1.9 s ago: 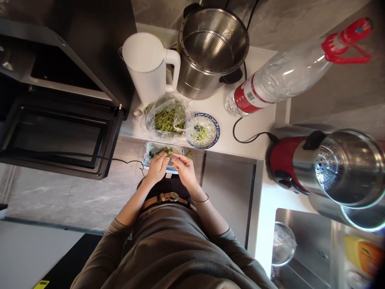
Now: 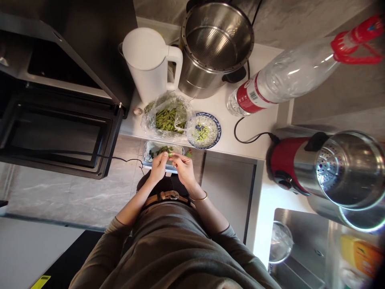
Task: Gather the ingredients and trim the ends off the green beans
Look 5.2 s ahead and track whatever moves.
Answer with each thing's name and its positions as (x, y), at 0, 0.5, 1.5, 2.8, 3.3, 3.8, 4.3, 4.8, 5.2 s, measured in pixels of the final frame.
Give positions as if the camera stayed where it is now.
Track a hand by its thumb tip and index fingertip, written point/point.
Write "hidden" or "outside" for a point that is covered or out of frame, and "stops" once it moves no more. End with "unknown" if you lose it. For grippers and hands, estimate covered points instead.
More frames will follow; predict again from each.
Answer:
green bean pod: hidden hidden hidden hidden hidden (173, 143) (174, 152) (173, 156) (173, 158)
left hand: (167, 153)/(166, 163) (166, 152)/(163, 165) (167, 153)/(158, 166) (165, 157)/(163, 159) (165, 129)/(169, 130) (173, 140)/(174, 139) (174, 155)/(174, 154) (174, 159)/(171, 161) (175, 159)/(171, 169)
right hand: (172, 157)/(169, 155) (172, 156)/(170, 155) (167, 158)/(166, 155) (199, 141)/(197, 138) (208, 137)/(204, 140) (181, 144)/(178, 144) (176, 152)/(177, 154) (172, 154)/(172, 155) (173, 154)/(170, 153)

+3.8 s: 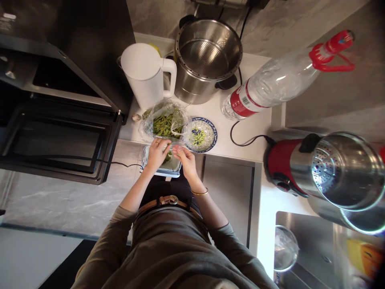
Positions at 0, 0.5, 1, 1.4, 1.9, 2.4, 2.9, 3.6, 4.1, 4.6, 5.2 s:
green bean pod: (170, 147) (171, 156) (170, 160) (170, 162) (167, 157) (166, 160) (166, 160) (165, 160) (165, 157) (169, 160) hidden
left hand: (170, 144)/(171, 143) (171, 159)/(171, 158) (172, 163)/(169, 165) (172, 163)/(169, 172) (166, 159)/(164, 160) (164, 161)/(165, 164) (165, 161)/(167, 163) (162, 161)/(166, 164) (164, 157)/(165, 165) (168, 162)/(168, 166) (165, 140)/(166, 139)
right hand: (178, 148)/(175, 148) (173, 156)/(174, 158) (169, 158)/(170, 159) (170, 158)/(168, 157) (169, 160)/(167, 157) (166, 162)/(165, 159) (166, 161)/(167, 158) (164, 161)/(164, 159) (167, 159)/(166, 157) (170, 159)/(170, 158) (201, 143)/(200, 138)

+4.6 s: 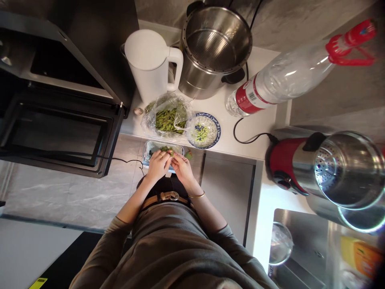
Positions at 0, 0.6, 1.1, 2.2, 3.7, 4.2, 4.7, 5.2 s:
green bean pod: hidden hidden (162, 130) (175, 153) (172, 152) (170, 154) (170, 154) (174, 154)
left hand: (171, 157)/(170, 161) (168, 135)/(169, 134) (165, 130)/(166, 127) (174, 154)/(175, 157) (170, 157)/(170, 156) (170, 152)/(166, 160) (165, 155)/(166, 155) (174, 156)/(173, 158)
right hand: (173, 154)/(172, 153) (205, 138)/(203, 133) (187, 141)/(184, 140) (177, 148)/(171, 150) unknown

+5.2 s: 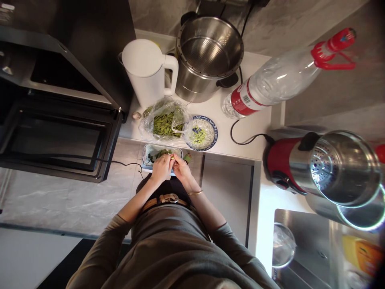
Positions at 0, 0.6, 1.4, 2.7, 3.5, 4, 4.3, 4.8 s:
green bean pod: hidden hidden hidden hidden (163, 125) (174, 152) (174, 156) (178, 156)
left hand: (173, 159)/(171, 161) (170, 158)/(173, 159) (170, 158)/(172, 162) (163, 131)/(166, 128) (162, 127)/(163, 124) (171, 156)/(172, 154) (172, 160)/(171, 161) (178, 157)/(174, 166)
right hand: (173, 153)/(174, 156) (171, 154)/(171, 159) (175, 153)/(174, 156) (207, 134)/(202, 129) (184, 143)/(182, 140) (179, 147)/(175, 147) (177, 150)/(173, 152) (183, 148)/(177, 149)

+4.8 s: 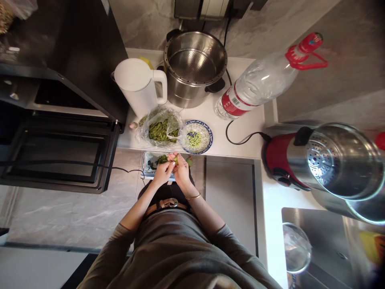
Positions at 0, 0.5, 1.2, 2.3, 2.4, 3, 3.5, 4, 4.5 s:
green bean pod: (174, 161) (174, 163) (168, 166) (167, 164) stops
left hand: (174, 163)/(171, 172) (173, 163)/(169, 176) (165, 166)/(164, 175) (167, 165)/(166, 168) (166, 164)/(166, 168) (164, 162)/(165, 164) (167, 165)/(167, 170) (164, 161)/(161, 170) (164, 164)/(164, 169)
right hand: (178, 154)/(174, 154) (176, 154)/(173, 156) (169, 161)/(168, 162) (168, 163)/(169, 161) (168, 163)/(168, 161) (168, 162)/(168, 158) (168, 161)/(169, 163) (166, 162)/(167, 162) (165, 161)/(166, 164)

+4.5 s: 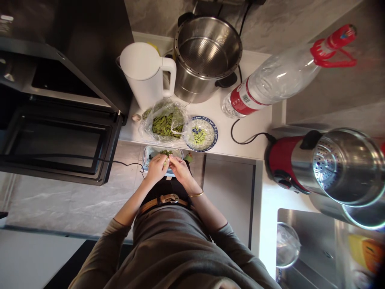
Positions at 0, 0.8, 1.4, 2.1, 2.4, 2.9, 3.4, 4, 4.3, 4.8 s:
green bean pod: (167, 161) (168, 161) (167, 161) (171, 164) (170, 164) (170, 164) (168, 165) (158, 160) hidden hidden
handful of shelled beans: hidden hidden hidden hidden hidden hidden (173, 166) (179, 162) (199, 146) hidden
left hand: (167, 159)/(167, 164) (168, 159)/(167, 165) (165, 161)/(163, 161) (170, 162)/(168, 169) (169, 161)/(167, 169) (168, 163)/(167, 167) (165, 162)/(165, 167) (160, 158)/(159, 161) (162, 158)/(162, 157) (170, 131)/(172, 128)
right hand: (169, 156)/(169, 160) (172, 158)/(171, 158) (170, 159)/(169, 157) (172, 160)/(172, 162) (171, 159)/(172, 163) (169, 160)/(171, 161) (170, 158)/(169, 159) (179, 154)/(176, 153) (204, 140)/(198, 137) (197, 138)/(195, 134)

